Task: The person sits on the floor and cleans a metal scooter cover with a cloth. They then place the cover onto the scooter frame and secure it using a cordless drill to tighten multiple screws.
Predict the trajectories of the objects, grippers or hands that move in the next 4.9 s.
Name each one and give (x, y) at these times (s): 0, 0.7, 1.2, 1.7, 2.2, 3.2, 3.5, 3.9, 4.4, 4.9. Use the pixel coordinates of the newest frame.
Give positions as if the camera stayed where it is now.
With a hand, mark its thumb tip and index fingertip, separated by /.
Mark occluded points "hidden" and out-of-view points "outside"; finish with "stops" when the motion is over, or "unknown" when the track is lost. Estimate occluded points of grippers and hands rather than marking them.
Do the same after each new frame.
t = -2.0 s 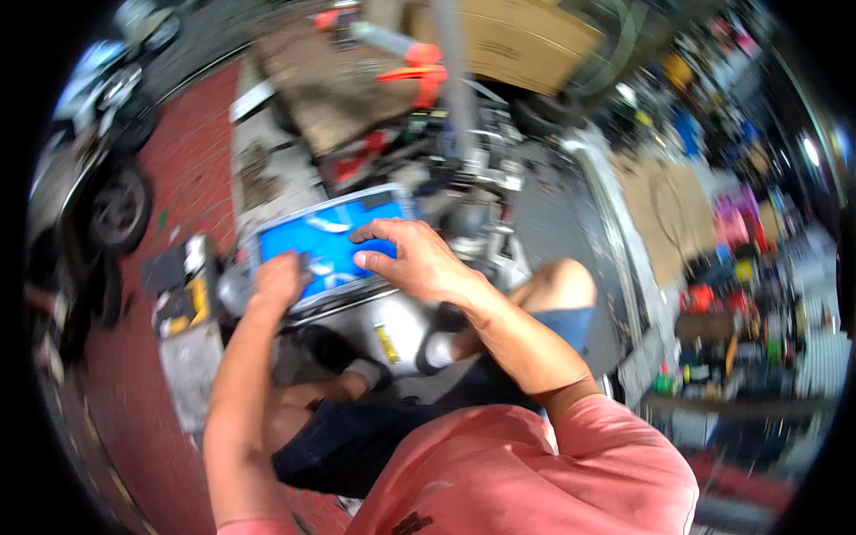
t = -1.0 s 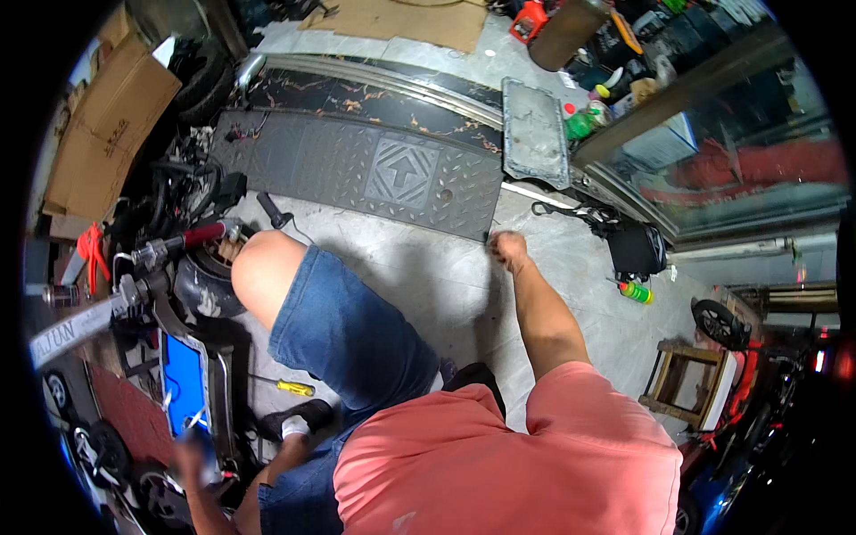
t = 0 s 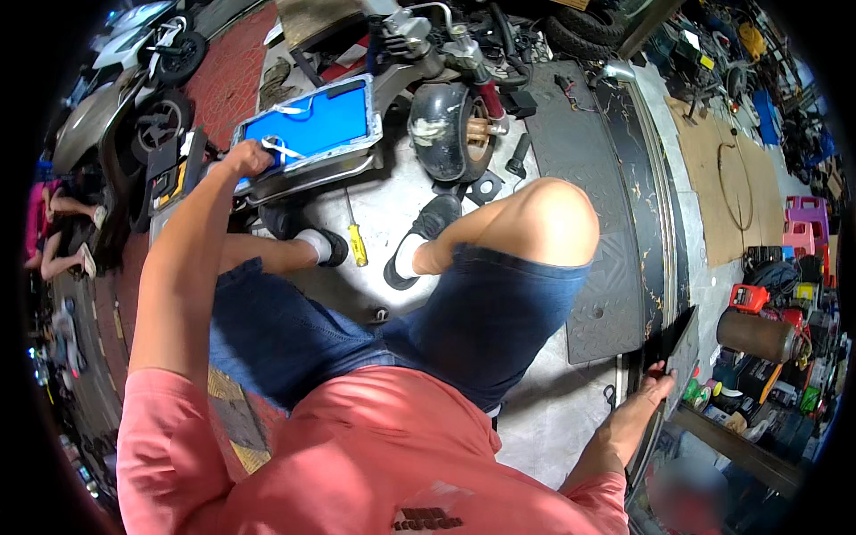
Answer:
silver metal scooter deck cover: (678, 364) (697, 348) (676, 313) (686, 295) (688, 284) (633, 320) (630, 292) (681, 259) (784, 129) (244, 181)
left hand: (261, 162)/(261, 165) (274, 145)/(282, 133) (274, 144)/(285, 131) (278, 122)/(269, 130) (270, 144)/(277, 136) (278, 137)/(262, 155) (278, 151)/(272, 150) (276, 133)/(276, 145) (295, 137)/(285, 151) (286, 159)/(281, 161)
right hand: (675, 369)/(668, 362) (724, 417)/(721, 413) (724, 344)/(724, 353) (734, 320)/(740, 321) (733, 306)/(727, 303) (603, 333)/(591, 323) (621, 326)/(616, 318) (713, 306)/(709, 297) (807, 263)/(795, 222) (365, 153)/(344, 130)

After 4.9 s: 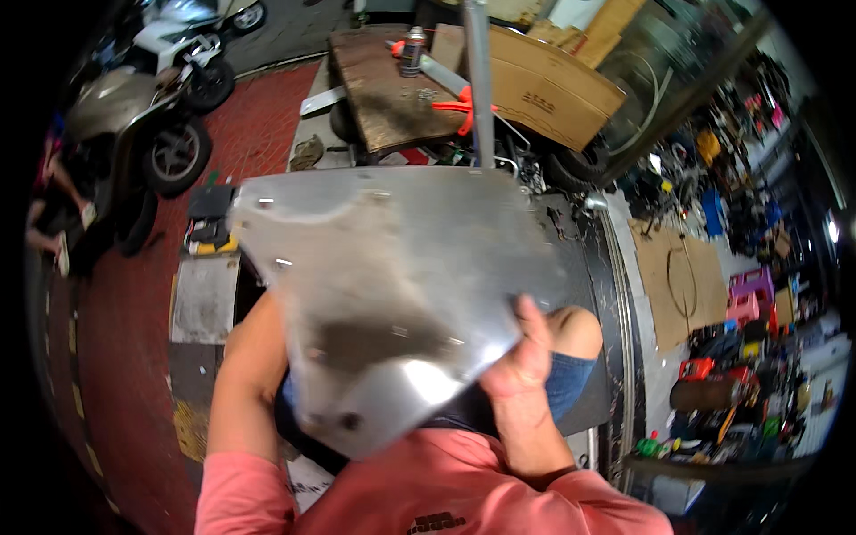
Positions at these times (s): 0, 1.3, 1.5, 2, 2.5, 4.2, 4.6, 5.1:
silver metal scooter deck cover: (395, 284) (360, 223) (357, 224) (356, 228) (352, 229) (366, 232) (369, 241) (372, 243)
left hand: (345, 253)/(332, 251) (346, 269)/(343, 248) (346, 271)/(340, 248) (350, 270)/(344, 256) (353, 276)/(344, 262) (334, 204)/(325, 199) (353, 206)/(340, 206) (352, 207)/(342, 202)
right hand: (525, 297)/(494, 273) (368, 246)/(360, 239) (365, 248)/(358, 242) (373, 249)/(366, 241) (381, 248)/(370, 240) (371, 251)/(361, 250) (370, 260)/(362, 269) (364, 267)/(355, 290)

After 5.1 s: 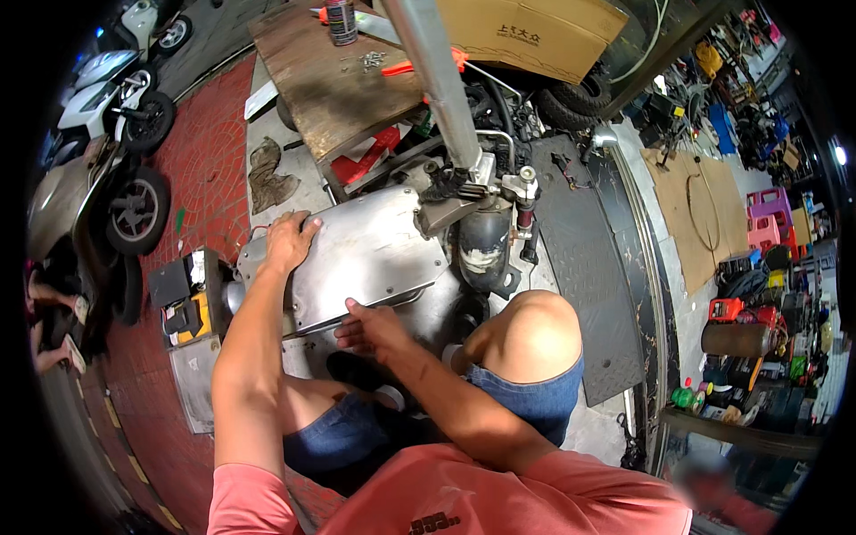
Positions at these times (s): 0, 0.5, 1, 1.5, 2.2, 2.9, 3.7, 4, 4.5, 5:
silver metal scooter deck cover: (350, 258) (348, 258) (348, 259) (347, 258) (355, 259) (346, 259) (346, 258) (349, 258) (350, 258) (332, 269)
left hand: (316, 220)/(305, 215) (311, 222)/(299, 215) (308, 220)/(296, 215) (312, 217)/(299, 214) (320, 217)/(303, 213) (318, 218)/(297, 196) (281, 203)/(266, 192) (313, 220)/(286, 197) (320, 221)/(291, 197) (327, 222)/(294, 197)
right hand: (347, 298)/(346, 322) (344, 301)/(335, 322) (341, 303)/(328, 319) (343, 299)/(329, 321) (350, 300)/(342, 324) (355, 299)/(348, 322) (355, 299)/(350, 320) (365, 292)/(356, 317) (368, 294)/(359, 318) (365, 304)/(366, 335)

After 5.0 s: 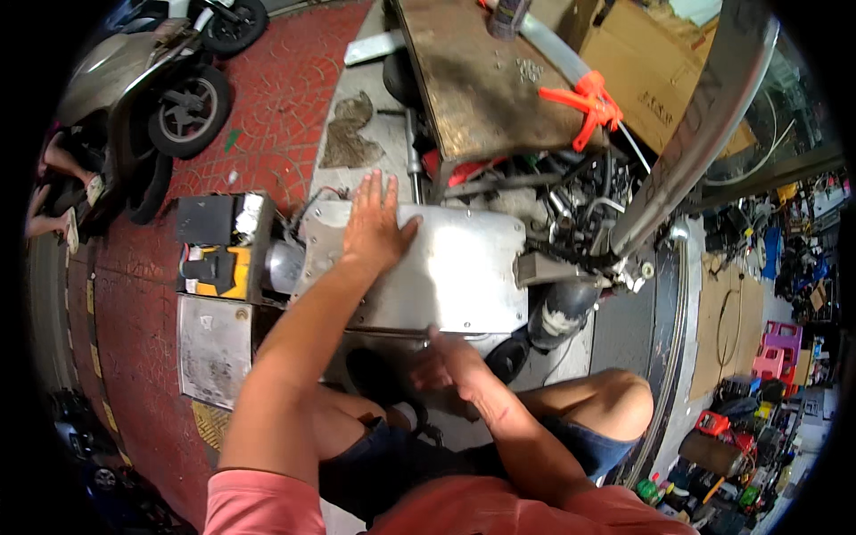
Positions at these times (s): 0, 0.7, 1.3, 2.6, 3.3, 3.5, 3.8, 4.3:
dirty gray-brown cloth: (350, 132) (345, 129) (355, 123) (343, 242) (412, 210) (393, 223) (384, 241) (497, 179)
left hand: (417, 217)/(389, 174) (350, 152)/(349, 148) (369, 134)/(362, 131) (401, 257)/(429, 248) (430, 257)/(455, 240) (383, 234)/(410, 210) (391, 251)/(433, 237) (327, 254)/(444, 245)
right hand: (431, 324)/(416, 354) (387, 272)/(382, 241) (389, 274)/(387, 239) (427, 253)/(444, 226) (500, 178)/(485, 173) (445, 228)/(438, 187) (423, 233)/(431, 193) (529, 148)/(503, 159)

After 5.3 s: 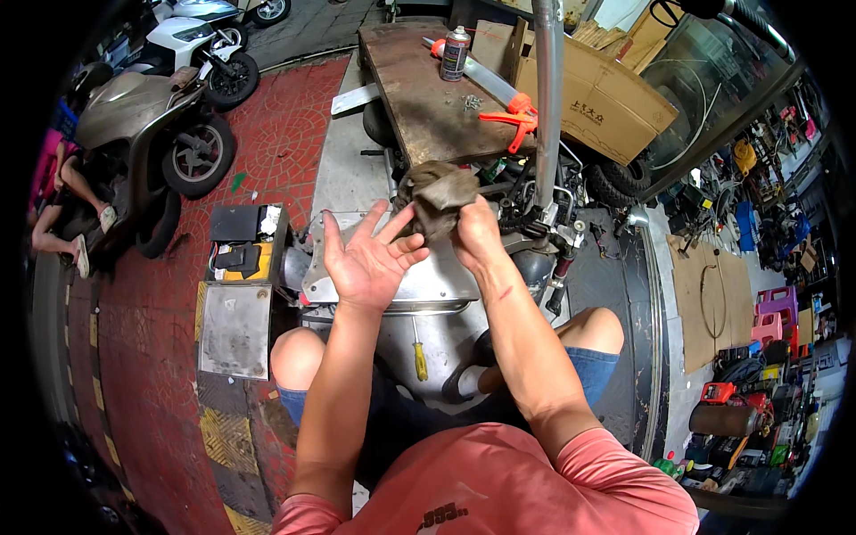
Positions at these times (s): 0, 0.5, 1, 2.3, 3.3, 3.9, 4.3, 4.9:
dirty gray-brown cloth: (439, 197) (453, 200) (418, 192) (338, 221) (366, 226) (314, 236) (322, 170) (344, 172)
left hand: (321, 213)/(390, 201) (365, 218)/(415, 211) (412, 249)/(389, 224) (412, 269)/(394, 231) (417, 256)/(391, 228) (398, 223)/(392, 219) (416, 264)/(393, 231) (414, 252)/(387, 225)
right hand: (450, 189)/(434, 174) (452, 193)/(445, 176) (422, 181)/(414, 159) (337, 193)/(335, 204) (357, 207)/(374, 200) (316, 215)/(328, 215) (334, 110)/(339, 117) (477, 113)/(479, 110)

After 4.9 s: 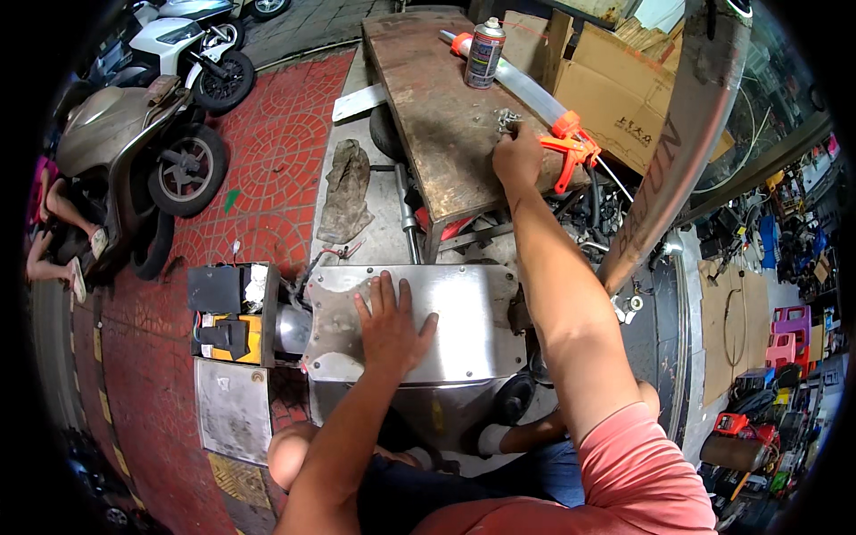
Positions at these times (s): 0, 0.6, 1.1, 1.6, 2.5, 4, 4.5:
small silver screw: hidden hidden (510, 383) (531, 362) (516, 362) (516, 361) hidden
left hand: (431, 314)/(398, 279) (432, 314)/(401, 278) (427, 313)/(396, 276) (424, 312)/(396, 275) (415, 305)/(378, 277) (426, 310)/(382, 278) (427, 311)/(382, 280)
right hand: (510, 134)/(512, 130) (510, 125)/(514, 119) (511, 379)/(510, 386) (534, 366)/(532, 357) (520, 363)/(518, 356) (520, 362)/(528, 358) (509, 350)/(526, 353)

